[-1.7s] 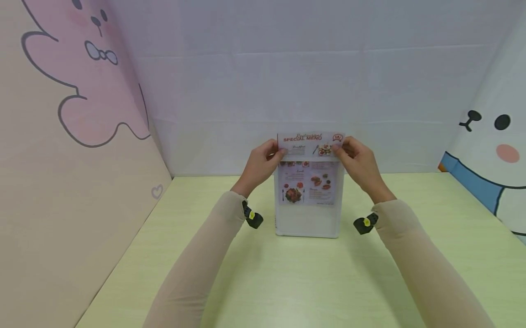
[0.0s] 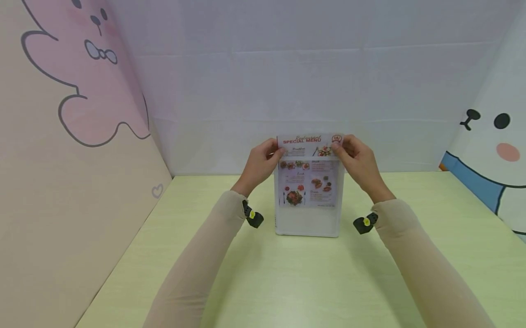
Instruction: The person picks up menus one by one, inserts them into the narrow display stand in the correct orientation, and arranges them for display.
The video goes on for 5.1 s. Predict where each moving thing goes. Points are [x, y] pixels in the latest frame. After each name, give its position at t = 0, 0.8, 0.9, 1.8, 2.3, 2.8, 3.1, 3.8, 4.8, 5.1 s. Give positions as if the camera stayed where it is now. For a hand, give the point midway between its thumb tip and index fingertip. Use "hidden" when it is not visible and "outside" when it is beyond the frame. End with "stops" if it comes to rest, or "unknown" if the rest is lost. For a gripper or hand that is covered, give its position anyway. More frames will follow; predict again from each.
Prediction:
printed special menu sheet: [308, 173] [308, 175] [308, 175] [308, 177] [307, 178] [307, 179] [307, 178] [308, 179] [306, 182] [308, 187]

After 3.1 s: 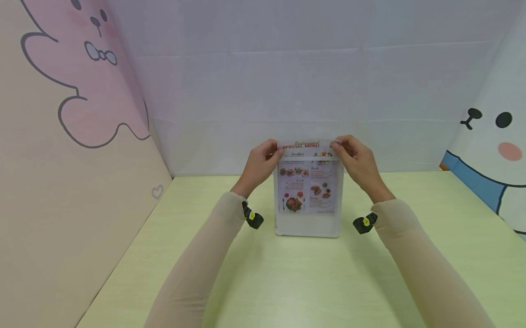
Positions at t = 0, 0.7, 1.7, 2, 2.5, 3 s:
printed special menu sheet: [307, 179] [307, 179] [306, 182] [308, 187] [308, 190] [306, 192]

